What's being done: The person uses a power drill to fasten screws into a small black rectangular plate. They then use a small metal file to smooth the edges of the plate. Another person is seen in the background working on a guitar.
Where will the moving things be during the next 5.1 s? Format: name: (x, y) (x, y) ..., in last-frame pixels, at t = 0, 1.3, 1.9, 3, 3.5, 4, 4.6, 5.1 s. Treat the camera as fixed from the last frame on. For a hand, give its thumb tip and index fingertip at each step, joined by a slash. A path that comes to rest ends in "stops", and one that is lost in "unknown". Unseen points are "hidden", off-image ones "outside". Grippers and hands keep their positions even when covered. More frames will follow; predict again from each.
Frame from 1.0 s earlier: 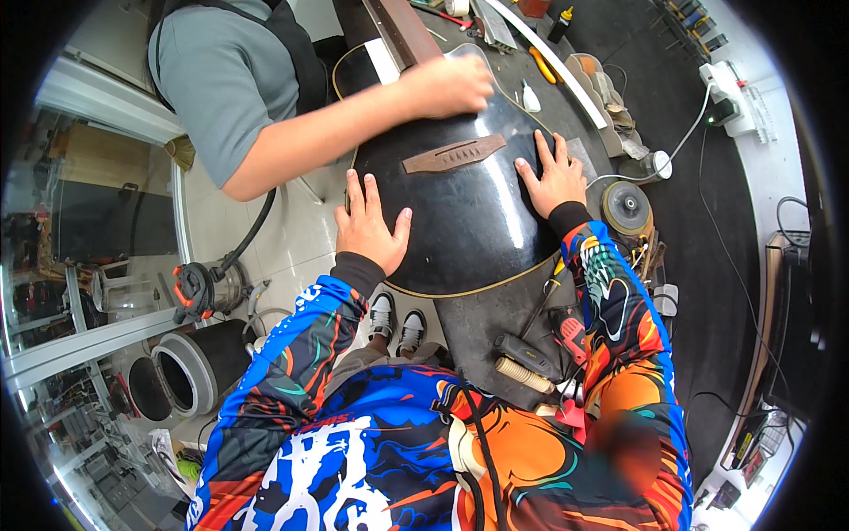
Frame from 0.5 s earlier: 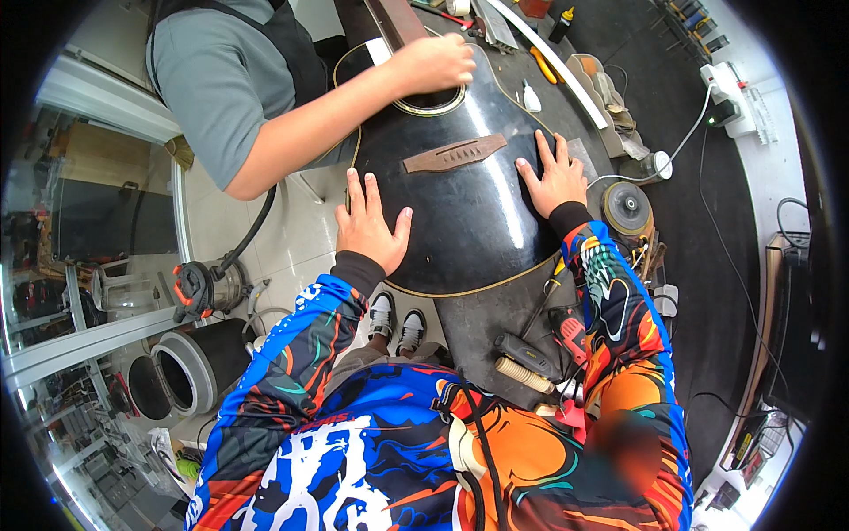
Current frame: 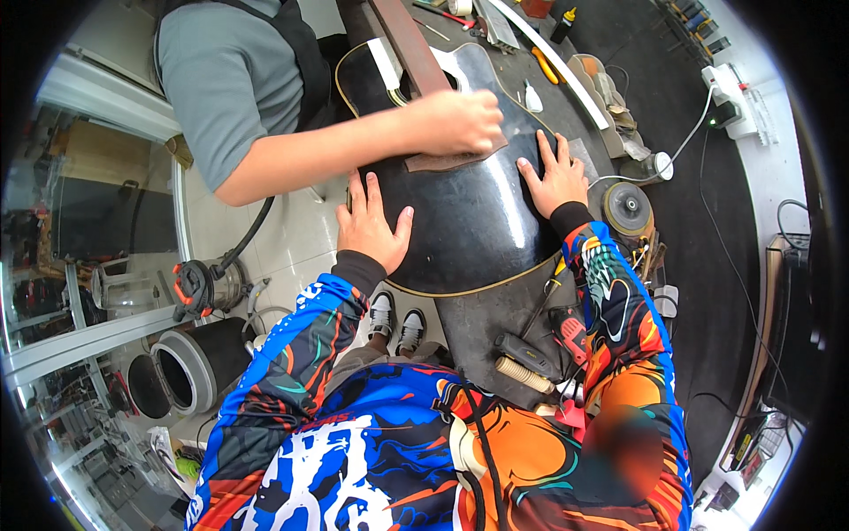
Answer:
left hand: (403, 212)/(368, 175) (403, 211)/(368, 175) (403, 211)/(368, 174) (402, 209)/(366, 172) (400, 208)/(366, 171) (399, 210)/(360, 169) (383, 202)/(331, 179) (374, 190)/(332, 176)
right hand: (520, 164)/(541, 133) (521, 164)/(542, 134) (521, 164)/(542, 134) (518, 161)/(541, 132) (518, 165)/(541, 135) (521, 161)/(547, 129) (516, 146)/(544, 137) (516, 141)/(547, 137)

